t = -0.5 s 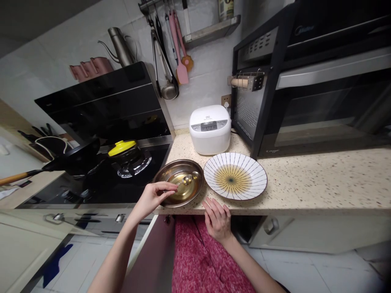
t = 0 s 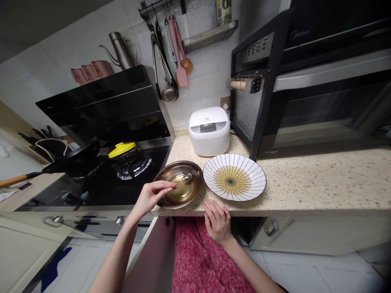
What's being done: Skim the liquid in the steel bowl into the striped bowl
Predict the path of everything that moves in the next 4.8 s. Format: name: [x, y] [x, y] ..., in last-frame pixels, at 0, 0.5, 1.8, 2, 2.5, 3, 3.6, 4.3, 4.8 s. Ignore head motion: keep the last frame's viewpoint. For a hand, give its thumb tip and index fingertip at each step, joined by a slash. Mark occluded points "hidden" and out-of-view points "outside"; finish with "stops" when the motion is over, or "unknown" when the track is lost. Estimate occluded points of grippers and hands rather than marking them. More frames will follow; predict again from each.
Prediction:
small metal spoon: [181, 181] [183, 174] [200, 176] [193, 180] [184, 185] [182, 187] [179, 183] [177, 173] [190, 175]
left hand: [172, 189]/[176, 187] [172, 186]/[176, 184] [184, 202]/[197, 195] [178, 195]/[188, 192] [173, 192]/[179, 190] [176, 196]/[178, 197] [173, 190]/[175, 188] [168, 185]/[170, 183] [180, 190]/[184, 190]

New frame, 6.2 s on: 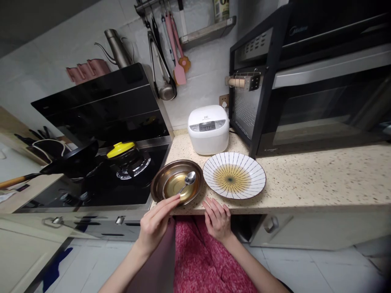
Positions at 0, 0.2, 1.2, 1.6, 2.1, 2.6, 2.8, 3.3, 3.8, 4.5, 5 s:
small metal spoon: [185, 186] [184, 188] [184, 197] [183, 196] [182, 193] [186, 193] [184, 190] [197, 175] [207, 176] [180, 184] [179, 187]
left hand: [170, 208]/[182, 201] [170, 211]/[181, 203] [173, 212]/[182, 205] [177, 212]/[183, 204] [177, 215]/[184, 207] [176, 216]/[184, 209] [173, 210]/[181, 205] [185, 192]/[195, 188] [195, 204]/[209, 197] [167, 199]/[175, 196] [169, 197]/[175, 193]

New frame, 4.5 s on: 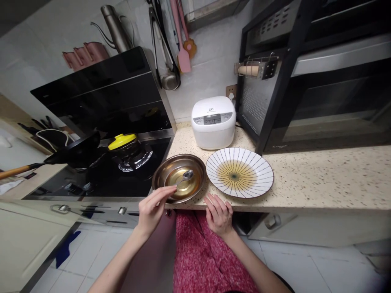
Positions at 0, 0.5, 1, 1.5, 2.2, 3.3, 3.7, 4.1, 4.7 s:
small metal spoon: [181, 180] [180, 182] [182, 179] [187, 172] [199, 169] [181, 171] [184, 178] stops
left hand: [168, 194]/[177, 191] [171, 192]/[177, 189] [170, 191]/[175, 187] [173, 187]/[180, 183] [185, 191]/[197, 185] [171, 181]/[177, 177] [178, 185]/[183, 183] [181, 194]/[183, 191] [180, 187]/[181, 187]

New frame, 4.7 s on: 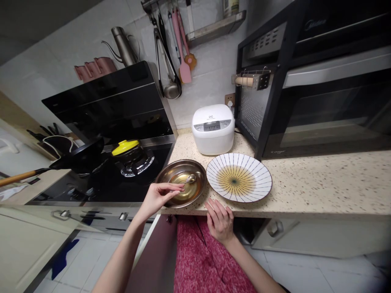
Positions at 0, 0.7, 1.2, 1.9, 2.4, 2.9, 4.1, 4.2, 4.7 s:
small metal spoon: [186, 182] [187, 175] [203, 176] [205, 178] [187, 183] [189, 186] [188, 179] [188, 177] [195, 175]
left hand: [181, 192]/[182, 191] [179, 190]/[181, 189] [192, 195]/[199, 196] [190, 206]/[204, 198] [173, 193]/[185, 192] [182, 201]/[189, 199] [179, 193]/[181, 194] [178, 192]/[180, 193] [182, 193]/[187, 193]

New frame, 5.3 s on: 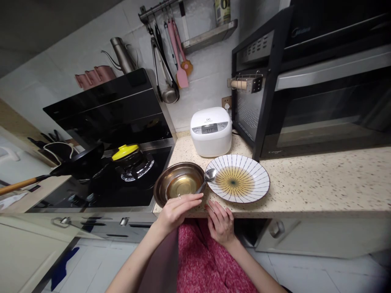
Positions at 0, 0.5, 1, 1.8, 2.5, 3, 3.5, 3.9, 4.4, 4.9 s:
small metal spoon: [205, 182] [207, 183] [188, 181] [185, 187] [181, 185] [181, 188] [184, 186] [183, 182] [192, 178] [204, 175]
left hand: [191, 207]/[203, 203] [194, 213]/[206, 204] [174, 196]/[187, 192] [182, 200]/[184, 201] [171, 187]/[175, 189] [173, 189]/[175, 192] [172, 193]/[176, 193] [169, 192]/[174, 194] [175, 191]/[182, 193] [191, 201]/[203, 197]

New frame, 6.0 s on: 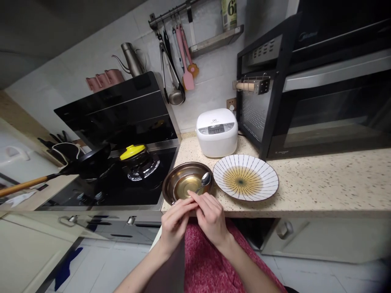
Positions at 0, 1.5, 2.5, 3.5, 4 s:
small metal spoon: [200, 187] [205, 191] [206, 197] [201, 197] [200, 201]
left hand: [189, 211]/[198, 206] [175, 208]/[179, 201] [177, 209]/[179, 202] [176, 207]/[179, 204] [179, 215]/[180, 206]
right hand: [200, 202]/[187, 189] [207, 196]/[203, 194] [207, 196]/[205, 196] [210, 201]/[206, 200] [208, 203]/[205, 204]

